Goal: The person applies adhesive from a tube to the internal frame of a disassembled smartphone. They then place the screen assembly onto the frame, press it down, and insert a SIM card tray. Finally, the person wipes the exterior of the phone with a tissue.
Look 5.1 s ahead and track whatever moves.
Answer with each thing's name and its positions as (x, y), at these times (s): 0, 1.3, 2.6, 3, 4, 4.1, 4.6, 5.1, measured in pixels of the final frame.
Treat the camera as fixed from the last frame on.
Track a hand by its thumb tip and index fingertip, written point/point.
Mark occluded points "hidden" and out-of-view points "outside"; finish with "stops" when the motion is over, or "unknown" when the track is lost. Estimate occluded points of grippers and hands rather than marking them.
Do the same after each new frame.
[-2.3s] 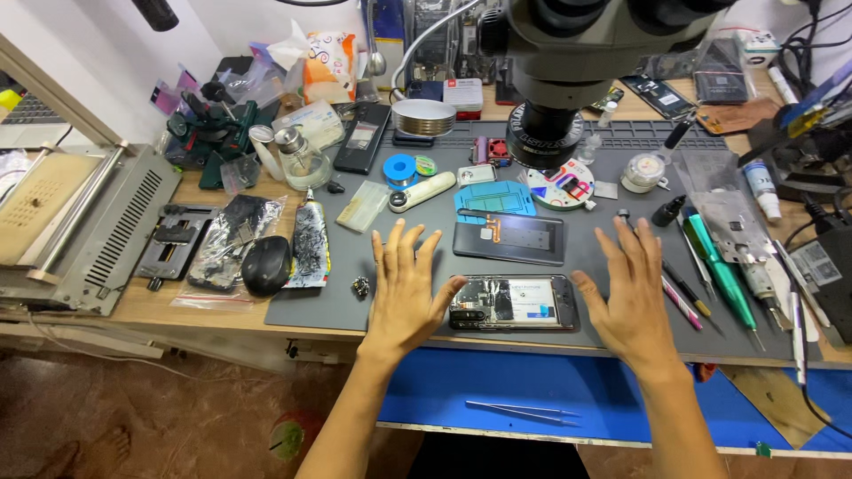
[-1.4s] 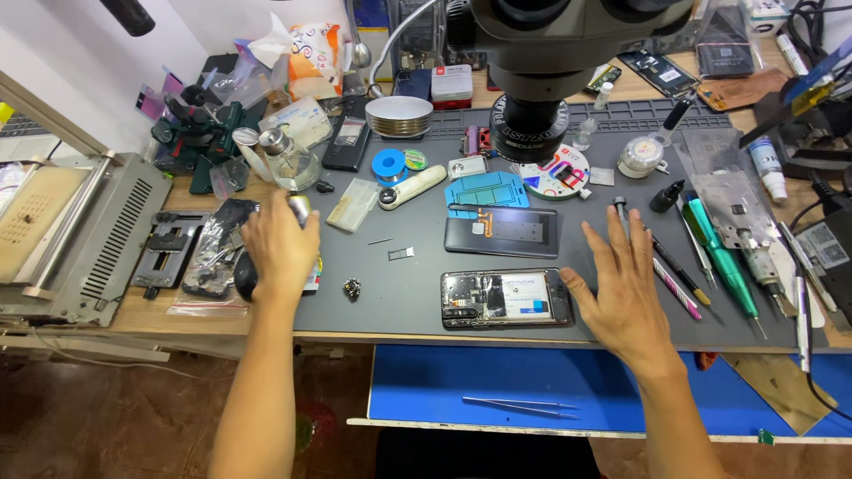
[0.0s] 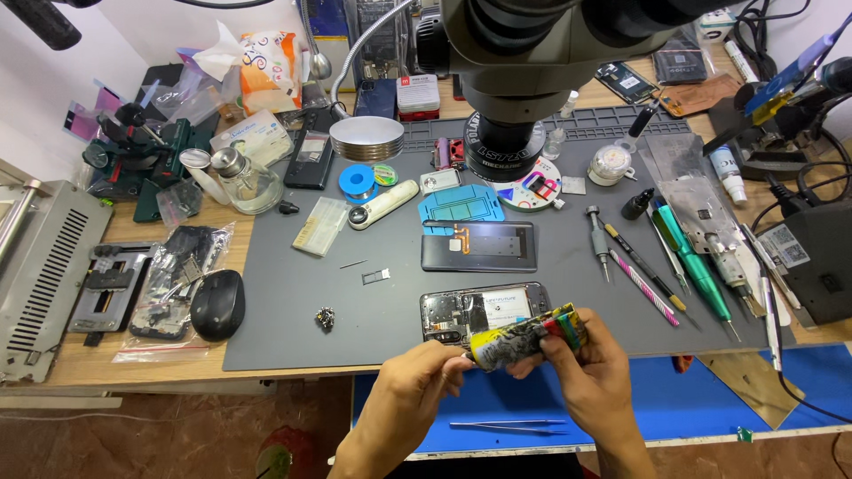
yellow and black adhesive tube: (524, 341) (562, 278) (583, 279) (563, 267) (487, 243) stops
opened smartphone frame: (485, 310) (487, 317) (441, 303) (437, 313) (440, 322) stops
left hand: (459, 364)/(466, 368) (439, 355)/(422, 275) (397, 277)/(445, 255) (387, 283)/(440, 263) (397, 289)/(449, 274) stops
right hand: (546, 336)/(545, 335) (594, 278)/(574, 264) (619, 285)/(598, 265) (588, 275)/(573, 264) (504, 243)/(513, 265) (501, 242)/(508, 256) (496, 243)/(510, 265) (495, 244)/(503, 258)

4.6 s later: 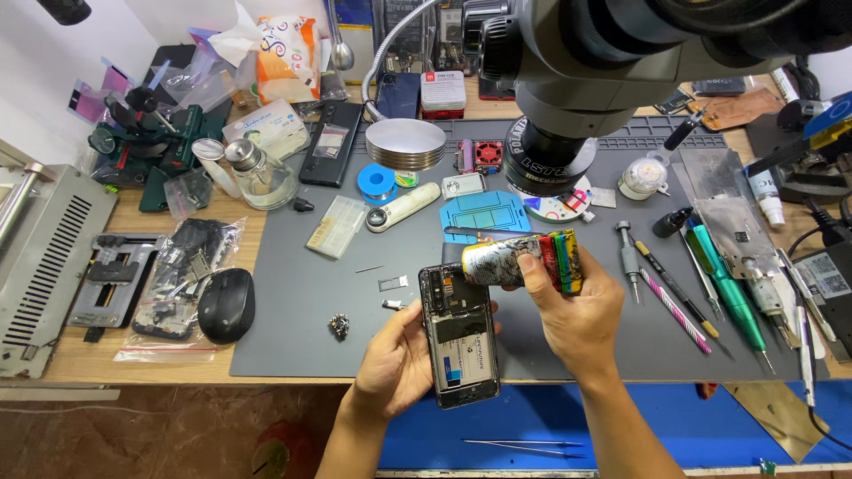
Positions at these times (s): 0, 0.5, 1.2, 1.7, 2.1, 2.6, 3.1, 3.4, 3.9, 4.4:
yellow and black adhesive tube: (519, 261) (516, 261) (527, 261) (534, 259) (539, 258) (545, 256) (549, 255) (545, 256) (542, 261) (544, 272)
left hand: (420, 300)/(474, 289) (422, 301)/(475, 288) (421, 299)/(474, 286) (420, 300)/(473, 287) (420, 299)/(473, 286) (417, 298)/(473, 285) (413, 294)/(469, 283) (410, 294)/(467, 280) (407, 292)/(463, 279) (404, 291)/(459, 276)
right hand: (527, 258)/(539, 281) (525, 258)/(532, 272) (537, 255)/(549, 278) (545, 254)/(555, 273) (551, 252)/(560, 272) (556, 249)/(563, 264) (558, 250)/(566, 264) (556, 251)/(562, 263) (552, 255)/(558, 269) (552, 267)/(563, 286)

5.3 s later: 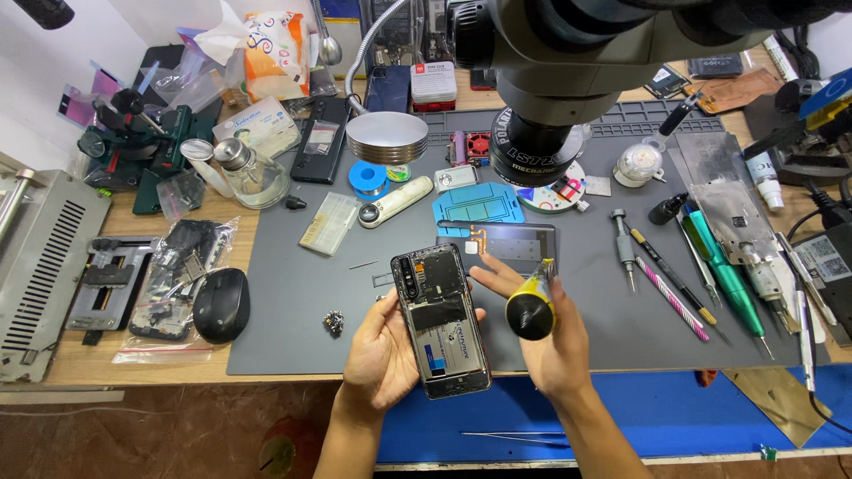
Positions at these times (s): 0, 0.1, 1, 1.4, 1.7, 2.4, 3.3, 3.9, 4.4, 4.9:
yellow and black adhesive tube: (531, 306) (517, 315) (499, 337) (546, 276) (537, 275) (533, 281) (534, 289) (539, 297) (534, 298) (533, 304)
left hand: (396, 289)/(451, 273) (395, 290)/(450, 273) (392, 290)/(438, 272) (391, 291)/(449, 277) (392, 290)/(451, 276) (392, 287)/(447, 270) (388, 284)/(443, 268) (386, 284)/(441, 266) stops
right hand: (556, 278)/(478, 276) (543, 286)/(479, 283) (526, 324)/(487, 304) (562, 273)/(561, 275) (555, 271)/(555, 280) (548, 280)/(556, 296) (551, 285)/(554, 297) (553, 293)/(551, 293) (546, 293)/(550, 297) (545, 300)/(550, 306)

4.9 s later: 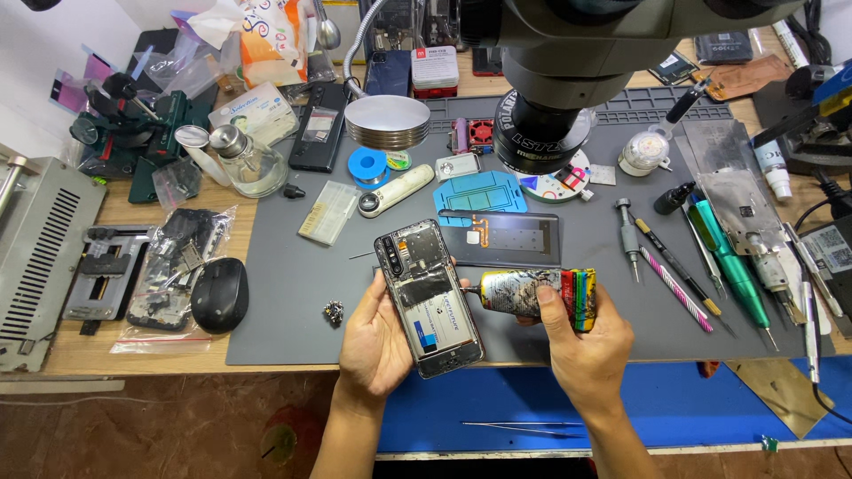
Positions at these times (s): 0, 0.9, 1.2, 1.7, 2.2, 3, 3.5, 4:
yellow and black adhesive tube: (534, 294) (541, 314) (544, 320) (544, 325) (534, 334) (516, 350) (510, 356) (522, 351)
opened smartphone frame: (429, 299) (421, 289) (416, 286) (409, 281) (405, 280) (403, 278) (401, 280) (413, 282)
left hand: (382, 270)/(435, 252) (371, 266)/(427, 246) (368, 264)/(418, 242) (358, 264)/(403, 235) (354, 268)/(394, 236) (353, 269)/(393, 237) (351, 271)/(388, 237) (333, 296)/(383, 234)
right hand: (546, 290)/(551, 296) (552, 310)/(561, 320) (555, 316)/(566, 330) (552, 326)/(566, 334) (543, 333)/(563, 347) (522, 352)/(545, 367) (515, 360)/(540, 375) (542, 328)/(506, 331)

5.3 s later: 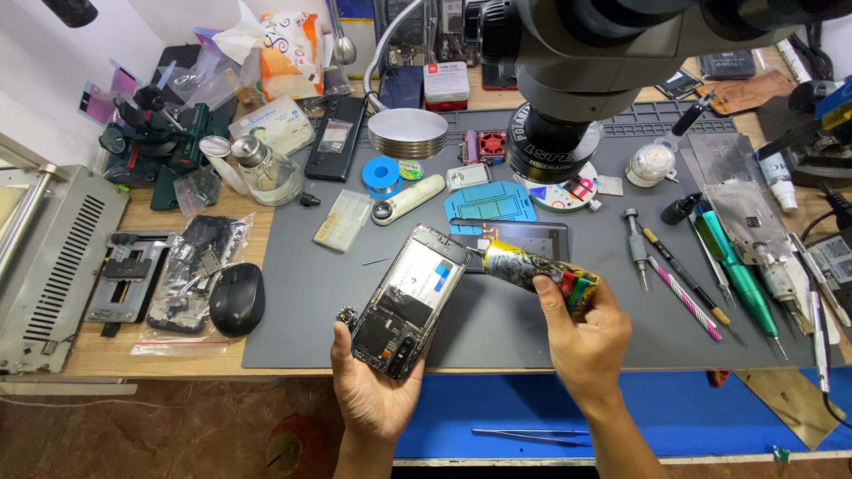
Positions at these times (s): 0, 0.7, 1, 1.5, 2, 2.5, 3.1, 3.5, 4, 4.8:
yellow and black adhesive tube: (537, 274) (531, 276) (528, 279) (522, 292) (506, 313) (498, 328) (509, 320) (504, 350) (503, 353) (496, 362)
opened smartphone frame: (410, 303) (405, 304) (405, 304) (407, 302) (401, 299) (399, 300) (401, 299) (396, 298) (394, 295) (388, 280)
left hand: (336, 325)/(380, 294) (328, 328)/(374, 293) (326, 330)/(372, 292) (331, 331)/(374, 291) (326, 327)/(369, 285) (323, 327)/(369, 284) (321, 330)/(372, 288) (316, 342)/(367, 292) (316, 338)/(366, 290) (315, 326)/(368, 275)
right hand: (543, 282)/(556, 276) (535, 286)/(552, 278) (534, 291)/(551, 286) (528, 303)/(542, 295) (514, 327)/(527, 318) (504, 342)/(518, 333) (539, 317)/(515, 320) (516, 353)/(519, 355) (510, 359)/(520, 353) (504, 370)/(516, 358)

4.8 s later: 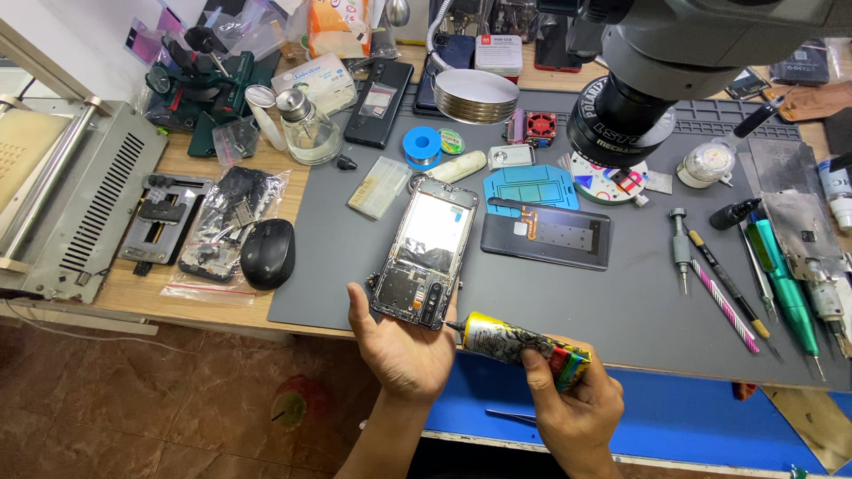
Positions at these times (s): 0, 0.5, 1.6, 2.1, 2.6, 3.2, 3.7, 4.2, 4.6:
yellow and black adhesive tube: (522, 347) (516, 352) (663, 318) (609, 363) (561, 291) (529, 268) (533, 269) (530, 277) (532, 282)
opened smartphone frame: (425, 251) (425, 252) (516, 314) (494, 300) (504, 300) (499, 296) stops
left hand: (350, 287)/(402, 244) (350, 286)/(405, 243) (403, 265)/(489, 269) (414, 265)/(503, 238) (425, 260)/(529, 244) (422, 261)/(520, 244) stops
right hand: (530, 355)/(542, 346) (524, 361)/(535, 350) (663, 317)/(640, 316) (636, 364)/(605, 322) (565, 299)/(580, 293) (526, 276)/(546, 271) (532, 277)/(550, 274) (527, 286)/(548, 280) (530, 291)/(547, 282)

